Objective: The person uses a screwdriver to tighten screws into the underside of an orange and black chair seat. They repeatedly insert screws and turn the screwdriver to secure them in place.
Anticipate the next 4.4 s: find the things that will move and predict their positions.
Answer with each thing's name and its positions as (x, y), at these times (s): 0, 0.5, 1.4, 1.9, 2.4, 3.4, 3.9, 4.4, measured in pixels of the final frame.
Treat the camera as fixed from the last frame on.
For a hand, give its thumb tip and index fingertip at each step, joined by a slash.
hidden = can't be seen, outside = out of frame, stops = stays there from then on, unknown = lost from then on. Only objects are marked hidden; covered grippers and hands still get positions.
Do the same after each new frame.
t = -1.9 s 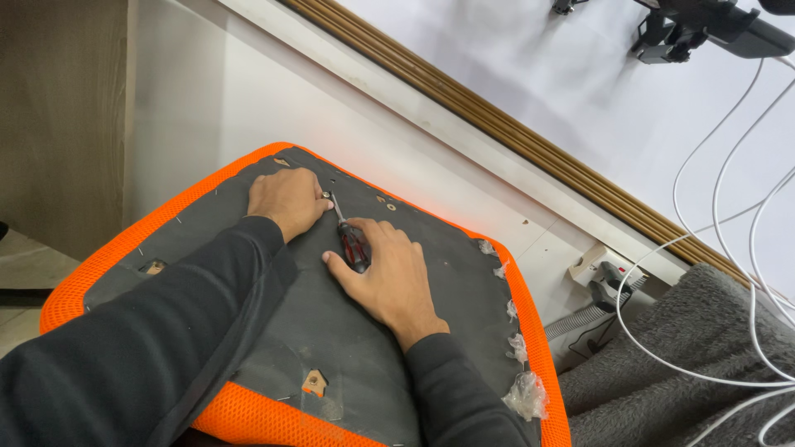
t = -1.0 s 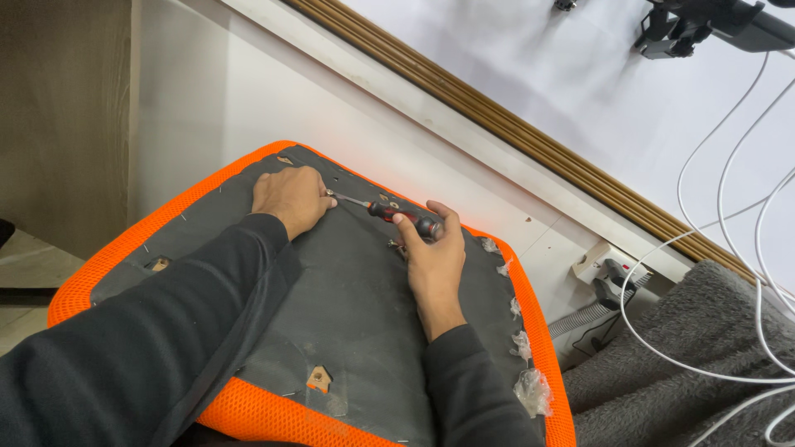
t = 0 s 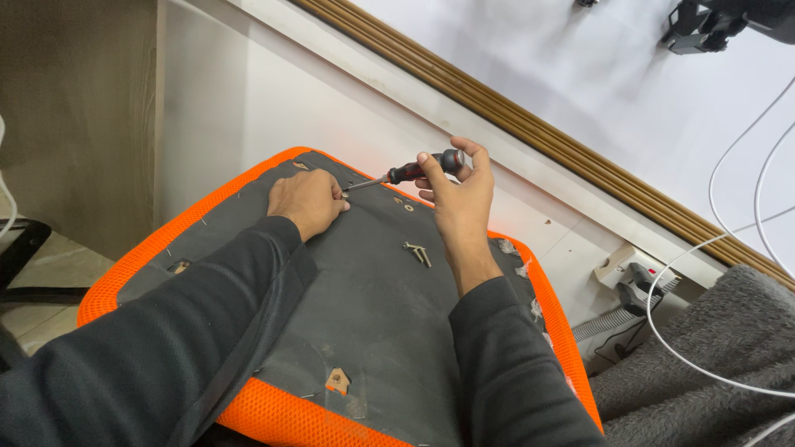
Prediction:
red and black screwdriver: (410, 171) (409, 166) (395, 144) (396, 142) (403, 152) (420, 160) (414, 200) (368, 236)
right hand: (423, 157)/(450, 141) (425, 148)/(454, 130) (407, 127)/(434, 92) (412, 114)/(433, 90) (415, 135)/(448, 103) (442, 137)/(480, 121) (417, 186)/(465, 161) (362, 249)/(367, 228)

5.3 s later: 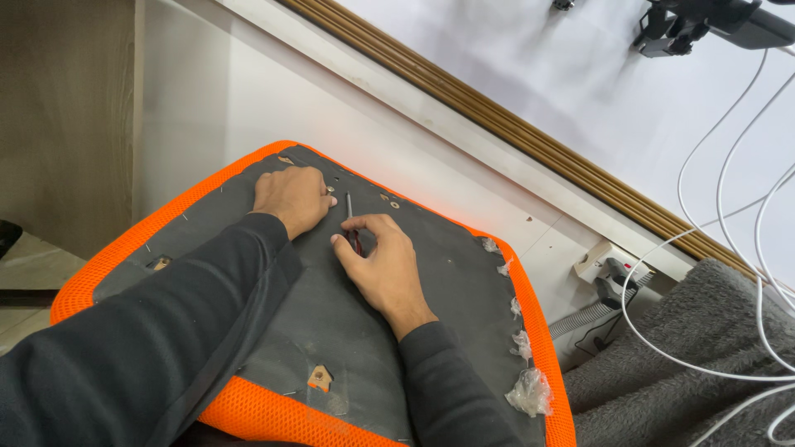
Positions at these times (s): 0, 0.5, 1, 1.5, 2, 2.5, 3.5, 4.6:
right hand: (338, 239)/(347, 228) (337, 239)/(344, 231) (339, 239)/(346, 231) (337, 239)/(344, 226) (337, 236)/(343, 224) (336, 237)/(340, 228) (332, 237)/(338, 230) (350, 215)/(355, 216)

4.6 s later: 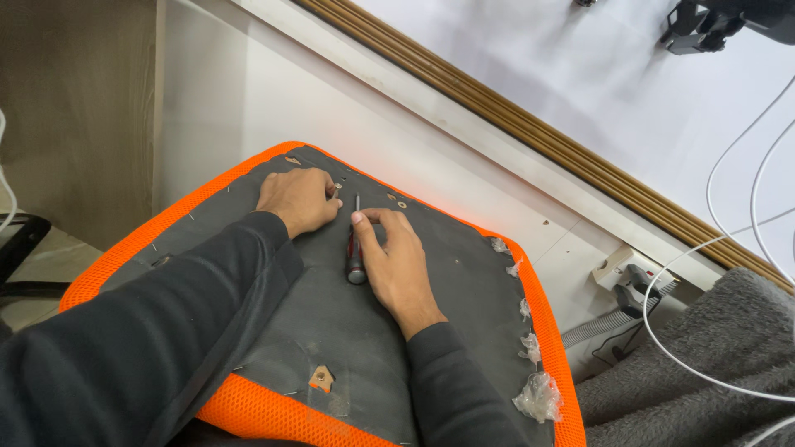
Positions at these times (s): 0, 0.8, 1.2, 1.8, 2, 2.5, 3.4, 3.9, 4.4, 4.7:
silver screw: (338, 187) (338, 187) (338, 186) (339, 188) (336, 185) (342, 189) (337, 191) (341, 166) (414, 199) (429, 215)
silver screw: hidden (416, 254) (412, 251) (405, 246) (402, 244) (395, 250) (380, 249) (379, 247) (415, 258) (434, 264)
left hand: (337, 205)/(328, 196) (334, 201)/(332, 201) (336, 205)/(328, 202) (336, 203)/(328, 202) (337, 204)/(322, 204) (341, 205)/(329, 198) (340, 206)/(327, 201) (355, 178)/(336, 182) (421, 206)/(416, 208) (432, 221)/(435, 220)
right hand: (356, 215)/(362, 216) (429, 231)/(436, 224) (405, 240)/(413, 234) (397, 246)/(404, 239) (398, 249)/(403, 240) (395, 250)/(388, 240) (373, 250)/(370, 239) (374, 252)/(371, 234) (405, 250)/(400, 232) (430, 241)/(438, 226)

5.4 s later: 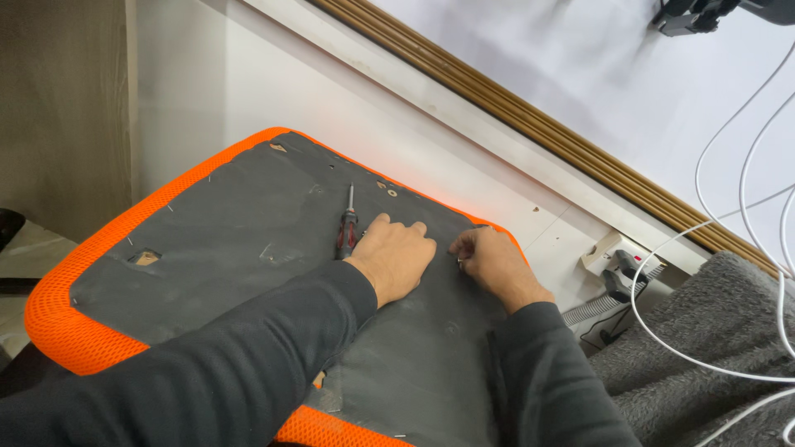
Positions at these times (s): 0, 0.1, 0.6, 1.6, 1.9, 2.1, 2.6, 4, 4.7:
silver screw: (460, 261) (458, 259) (458, 246) stops
left hand: (414, 274)/(414, 261) (420, 274)/(426, 258) (427, 269)/(432, 251) (431, 273)/(430, 260) (427, 269)/(429, 259) (428, 268)/(428, 262) (427, 268)/(430, 262) (417, 272)/(419, 253) (413, 269)/(412, 253)
right hand: (469, 263)/(457, 251) (463, 263)/(454, 251) (458, 243)/(464, 239) stops

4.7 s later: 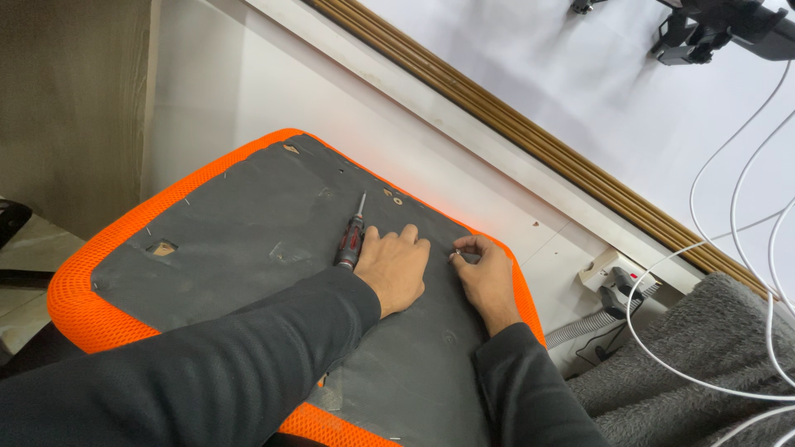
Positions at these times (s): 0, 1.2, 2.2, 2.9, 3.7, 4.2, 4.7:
red and black screwdriver: (354, 233) (354, 233) hidden (374, 214) (427, 208) (477, 206) (513, 198)
silver screw: hidden (433, 230) (372, 201) (371, 161) (398, 178) hidden hidden
left hand: (413, 277)/(412, 262) (430, 232)/(435, 222) (368, 201)/(369, 202) (362, 164)/(371, 160) (388, 180)/(395, 178) (381, 212)/(387, 211) (398, 239)/(389, 226)
right hand: (454, 257)/(458, 248) (445, 241)/(450, 227) (361, 261)/(361, 248) (376, 267)/(373, 219) (422, 212)/(442, 202) (480, 184)/(497, 188) (513, 180)/(571, 167)

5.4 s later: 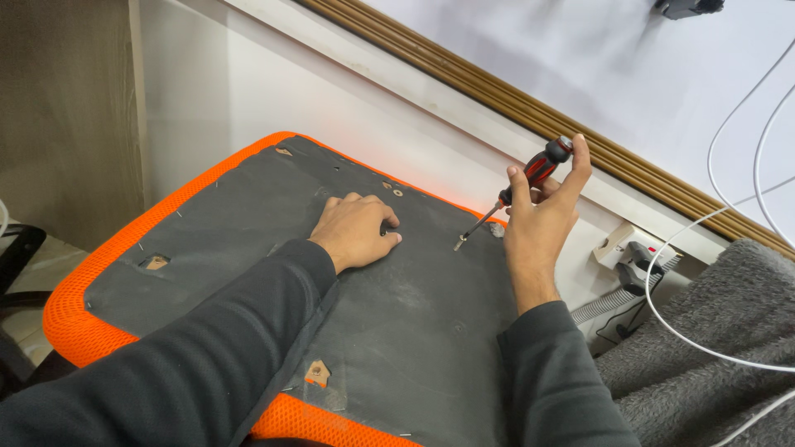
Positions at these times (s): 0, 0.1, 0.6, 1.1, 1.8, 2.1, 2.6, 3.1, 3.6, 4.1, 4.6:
red and black screwdriver: (517, 187) (516, 187) (511, 182) (510, 183) (512, 187) (511, 185) (509, 184) (508, 185) (523, 177) (535, 159) (477, 163)
silver screw: (460, 243) (460, 243) (460, 243) (459, 243) (460, 243) (460, 242) (460, 243) (460, 244) (470, 238) (481, 228) (472, 231)
left hand: (396, 240)/(392, 228) (396, 239)/(392, 228) (396, 240)/(392, 226) (395, 239)/(390, 222) (394, 238)/(390, 223) (394, 238)/(390, 222) (394, 239)/(390, 224) (396, 237)/(390, 227) (452, 233)/(453, 193) (491, 230)/(481, 222) (482, 234)/(468, 232)
right hand: (514, 168)/(582, 136) (513, 173)/(575, 142) (508, 171)/(558, 128) (508, 162)/(558, 125) (520, 165)/(564, 133) (525, 169)/(564, 128) (518, 170)/(558, 131) (514, 176)/(559, 135) (523, 165)/(568, 146) (520, 166)/(537, 158) (494, 194)/(507, 182)

